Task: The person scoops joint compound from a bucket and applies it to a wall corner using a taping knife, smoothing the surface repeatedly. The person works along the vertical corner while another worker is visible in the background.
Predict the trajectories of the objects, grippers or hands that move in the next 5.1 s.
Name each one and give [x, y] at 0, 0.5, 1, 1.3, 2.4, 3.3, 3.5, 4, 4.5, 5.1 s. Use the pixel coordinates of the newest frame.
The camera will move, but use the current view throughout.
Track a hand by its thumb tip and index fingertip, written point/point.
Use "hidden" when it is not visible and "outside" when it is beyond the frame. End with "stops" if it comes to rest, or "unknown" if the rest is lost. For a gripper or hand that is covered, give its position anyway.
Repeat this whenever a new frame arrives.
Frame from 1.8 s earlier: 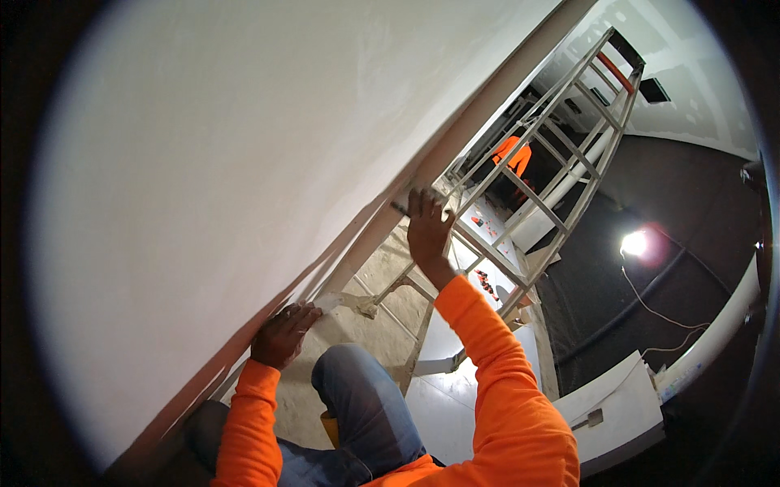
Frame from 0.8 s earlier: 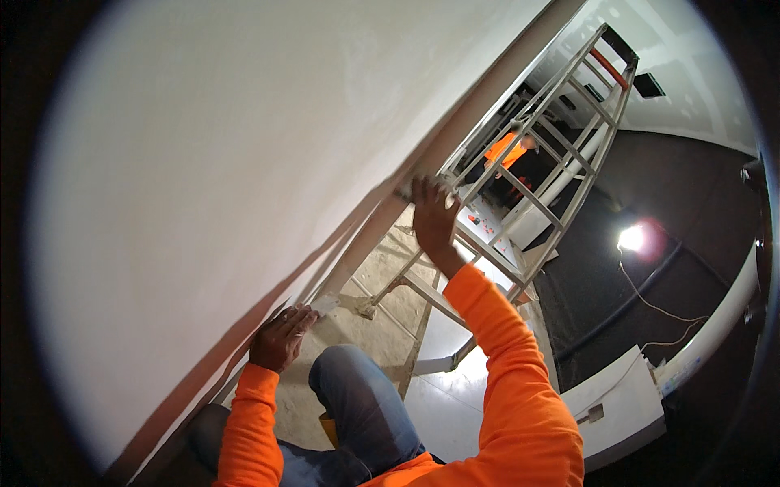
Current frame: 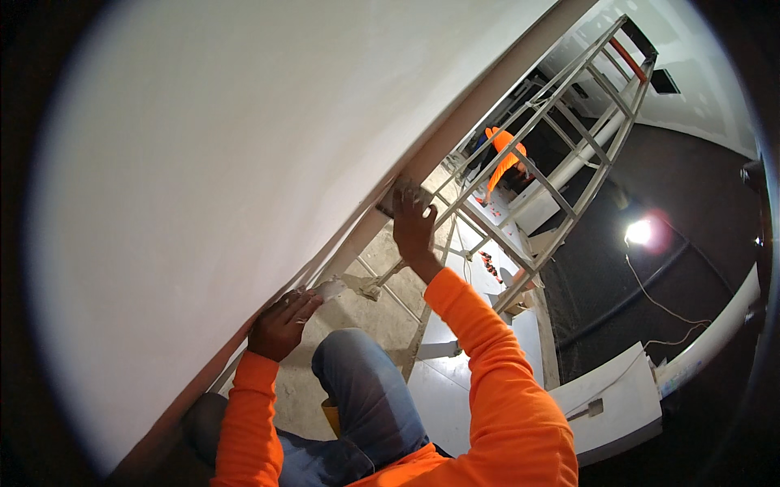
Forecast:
metal putty scraper: [401, 200] [503, 95] [464, 123] [414, 183] [384, 279] [380, 274] [411, 249] [369, 302] [411, 299] [390, 308]
metal putty scraper with compound: [319, 293] [320, 291] [320, 293] [320, 292] [323, 298] [304, 300] [303, 300] [332, 314] [318, 303] [318, 304]
left hand: [301, 310]/[317, 297] [300, 312]/[316, 297] [301, 313]/[316, 298] [301, 311]/[317, 298] [315, 315]/[314, 292] [295, 312]/[298, 296] [296, 314]/[296, 299] [326, 326]/[326, 308] [320, 313]/[314, 297] [313, 309]/[309, 295]
right hand: [401, 215]/[401, 190] [505, 117]/[505, 87] [470, 139]/[468, 114] [417, 198]/[416, 172] [394, 284]/[383, 275] [386, 273]/[382, 270] [413, 253]/[412, 250] [380, 311]/[377, 301] [431, 303]/[426, 284] [405, 311]/[391, 306]

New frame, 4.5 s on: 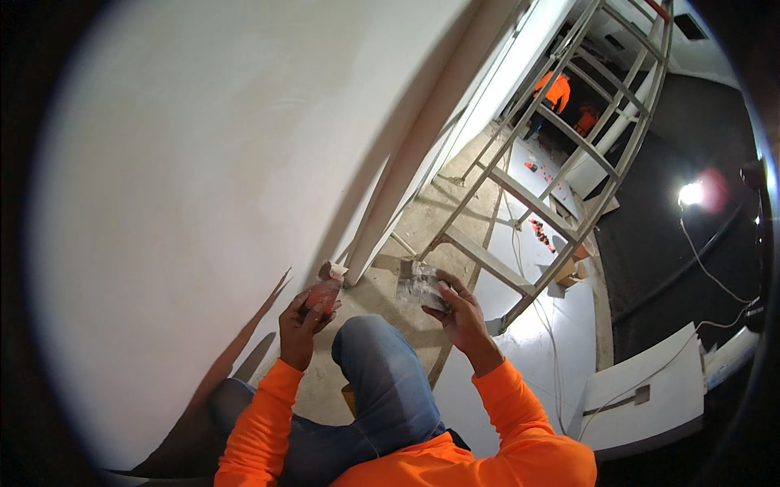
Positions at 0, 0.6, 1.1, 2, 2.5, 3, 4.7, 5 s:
metal putty scraper: [422, 285] [391, 297] [394, 252] [396, 216] [380, 226] [392, 202] [408, 216] [395, 222]
right hand: [441, 289]/[440, 267] [410, 299]/[388, 295] [406, 259]/[393, 250] [396, 223]/[392, 210] [384, 231]/[380, 222] [399, 206]/[396, 197] [412, 219]/[422, 211] [396, 226]/[407, 224]

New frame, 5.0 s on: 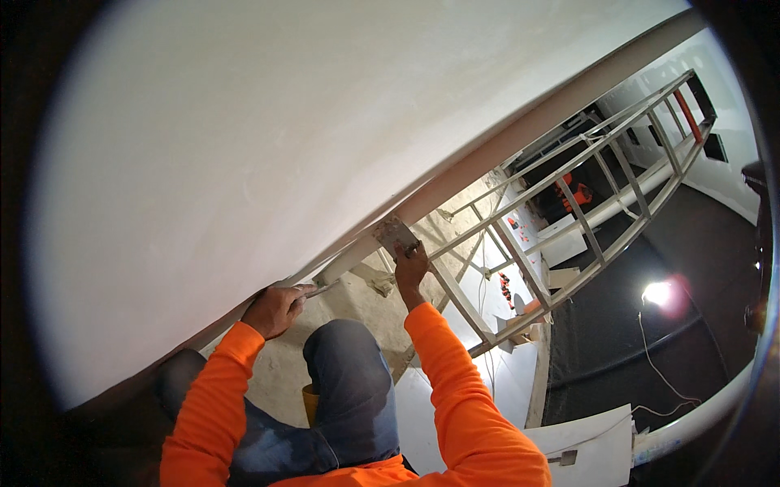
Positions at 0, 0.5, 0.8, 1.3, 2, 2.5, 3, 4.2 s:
metal putty scraper: [396, 237] [400, 244] [415, 216] [382, 237] [471, 177] [438, 205] [438, 227] [418, 299]
metal putty scraper with compound: [313, 290] [313, 289] [311, 290] [313, 289] [312, 289] [307, 288] [311, 288] [409, 273]
left hand: [302, 299]/[313, 285] [302, 299]/[313, 287] [300, 301]/[310, 289] [302, 299]/[309, 289] [300, 299]/[310, 284] [297, 300]/[307, 289] [302, 300]/[312, 286] [407, 286]/[402, 278]
right hand: [397, 242]/[406, 242] [406, 248]/[412, 239] [420, 219]/[424, 213] [387, 241]/[389, 232] [476, 179]/[478, 170] [438, 213]/[449, 210] [445, 231]/[450, 225] [434, 333]/[437, 317]

